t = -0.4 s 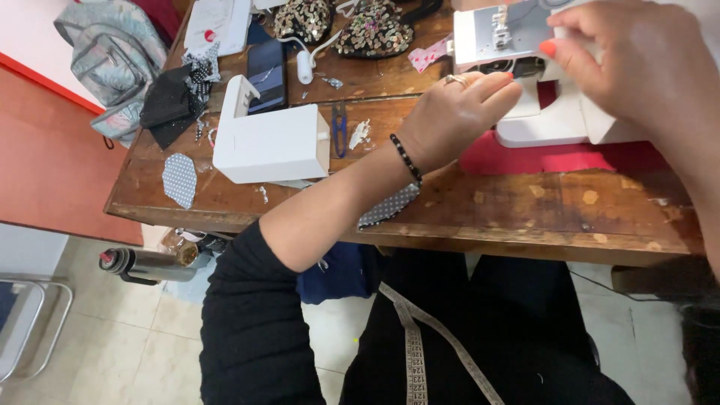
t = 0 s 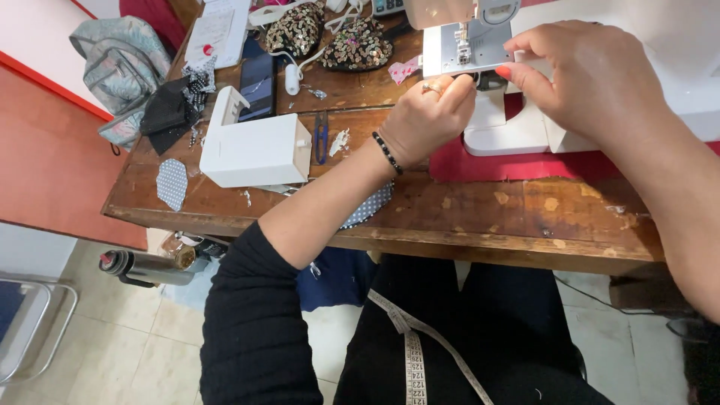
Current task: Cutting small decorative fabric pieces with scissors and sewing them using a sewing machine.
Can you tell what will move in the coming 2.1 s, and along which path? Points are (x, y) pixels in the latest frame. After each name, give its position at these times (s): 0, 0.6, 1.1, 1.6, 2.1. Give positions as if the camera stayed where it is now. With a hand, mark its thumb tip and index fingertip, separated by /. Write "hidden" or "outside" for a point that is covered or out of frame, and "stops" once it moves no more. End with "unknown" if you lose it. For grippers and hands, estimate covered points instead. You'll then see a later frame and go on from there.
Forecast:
left hand: (463, 85)/(461, 100) (465, 83)/(431, 63) (464, 70)/(458, 27) (438, 83)/(425, 50) (465, 101)/(462, 107)

